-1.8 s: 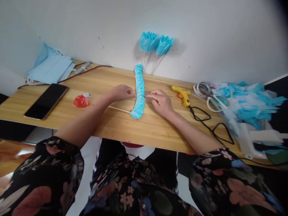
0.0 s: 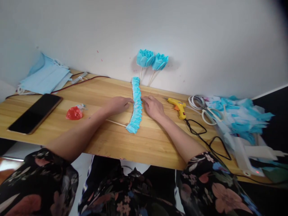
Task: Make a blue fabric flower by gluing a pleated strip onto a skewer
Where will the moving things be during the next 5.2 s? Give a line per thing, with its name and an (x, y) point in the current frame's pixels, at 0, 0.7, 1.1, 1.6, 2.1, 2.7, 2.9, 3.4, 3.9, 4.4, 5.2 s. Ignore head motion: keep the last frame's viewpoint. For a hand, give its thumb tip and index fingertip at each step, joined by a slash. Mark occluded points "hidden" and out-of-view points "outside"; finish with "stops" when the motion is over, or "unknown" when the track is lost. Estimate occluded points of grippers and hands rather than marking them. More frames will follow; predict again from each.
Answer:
blue pleated fabric strip on a wooden skewer: (138, 106) (137, 114) (137, 115) (138, 115) (140, 116) stops
left hand: (127, 104)/(132, 103) (127, 103)/(132, 102) (127, 104)/(132, 103) (127, 102)/(131, 100) (128, 102)/(133, 102) (126, 101)/(130, 99) (127, 101)/(131, 100) (127, 100)/(131, 97) (127, 99)/(131, 98) (126, 98)/(129, 94) (124, 96)/(128, 95)
right hand: (147, 102)/(141, 98) (146, 104)/(139, 100) (145, 101)/(138, 99) (144, 100)/(138, 97) (147, 101)/(138, 97) (147, 101)/(137, 96) (144, 100)/(137, 97) (145, 98)/(137, 96) (145, 96)/(139, 89) (142, 94)/(136, 88) (142, 95)/(135, 90)

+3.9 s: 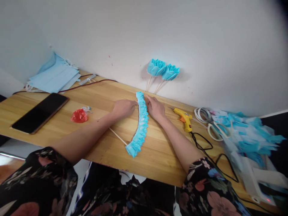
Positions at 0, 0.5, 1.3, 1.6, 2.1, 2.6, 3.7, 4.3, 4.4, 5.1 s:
left hand: (133, 105)/(136, 104) (132, 104)/(135, 100) (130, 102)/(134, 100) (130, 102)/(133, 100) (131, 102)/(134, 101) (131, 102)/(134, 98) (131, 102)/(133, 100) (131, 101)/(132, 99) (131, 101)/(132, 99) (131, 103)/(131, 101)
right hand: (150, 103)/(145, 96) (148, 101)/(142, 95) (148, 103)/(141, 96) (148, 102)/(140, 98) (147, 97)/(142, 94) (146, 97)/(144, 99) (154, 91)/(151, 86) (168, 107)/(164, 105) (172, 112)/(168, 109) (198, 116)/(195, 118)

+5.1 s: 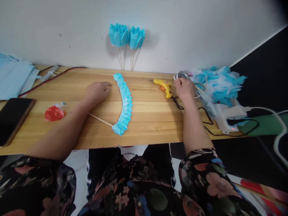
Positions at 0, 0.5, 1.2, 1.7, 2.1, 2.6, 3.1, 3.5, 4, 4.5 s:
yellow hot glue gun: (164, 85) (164, 85) (166, 75) (150, 88) (150, 83) (149, 86) stops
left hand: (109, 87)/(110, 85) (109, 88)/(110, 87) (108, 91)/(111, 89) (107, 89)/(110, 87) (105, 92)/(109, 89) (101, 122)/(102, 120) (103, 117)/(103, 119) stops
right hand: (176, 80)/(175, 83) (166, 91)/(166, 89) (167, 82)/(157, 81) (149, 96)/(145, 95) (146, 90)/(143, 89) (144, 92)/(142, 91) stops

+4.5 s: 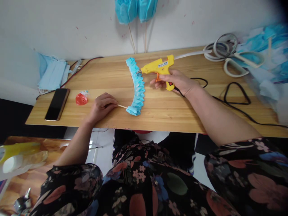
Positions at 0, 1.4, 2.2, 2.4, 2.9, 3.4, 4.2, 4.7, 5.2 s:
yellow hot glue gun: (160, 67) (159, 67) (160, 65) (160, 65) (159, 67) (159, 66) (158, 81) (156, 84) (155, 84)
left hand: (118, 104)/(117, 105) (118, 101)/(117, 103) (122, 98)/(120, 100) stops
right hand: (154, 75)/(155, 76) (154, 75)/(153, 75) (157, 74)/(156, 75) (158, 74)/(156, 75) (156, 76)/(154, 76) (157, 76)/(154, 77) (159, 86)/(160, 96) (158, 90)/(162, 97) (156, 91)/(162, 97)

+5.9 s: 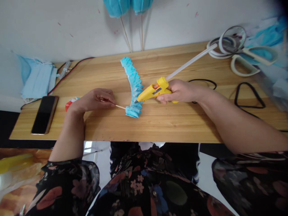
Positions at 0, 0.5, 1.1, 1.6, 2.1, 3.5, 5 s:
yellow hot glue gun: (155, 89) (158, 90) (163, 84) (160, 84) (160, 84) (167, 81) (162, 79)
right hand: (156, 100)/(163, 102) (158, 99)/(164, 101) (164, 94)/(161, 99) (160, 91)/(167, 99) (160, 93)/(169, 98) (166, 89)/(163, 95) (159, 89)/(171, 94)

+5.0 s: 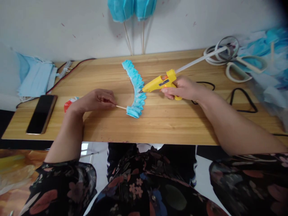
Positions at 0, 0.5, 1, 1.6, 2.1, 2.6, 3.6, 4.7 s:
yellow hot glue gun: (162, 82) (163, 82) (161, 84) (163, 81) (163, 82) (164, 83) (170, 78) (186, 59)
right hand: (159, 92)/(170, 96) (161, 92)/(173, 97) (158, 95)/(168, 97) (159, 92)/(168, 95) (160, 92)/(169, 95) (162, 92)/(169, 97) (170, 85)/(167, 93) (181, 60)/(176, 71)

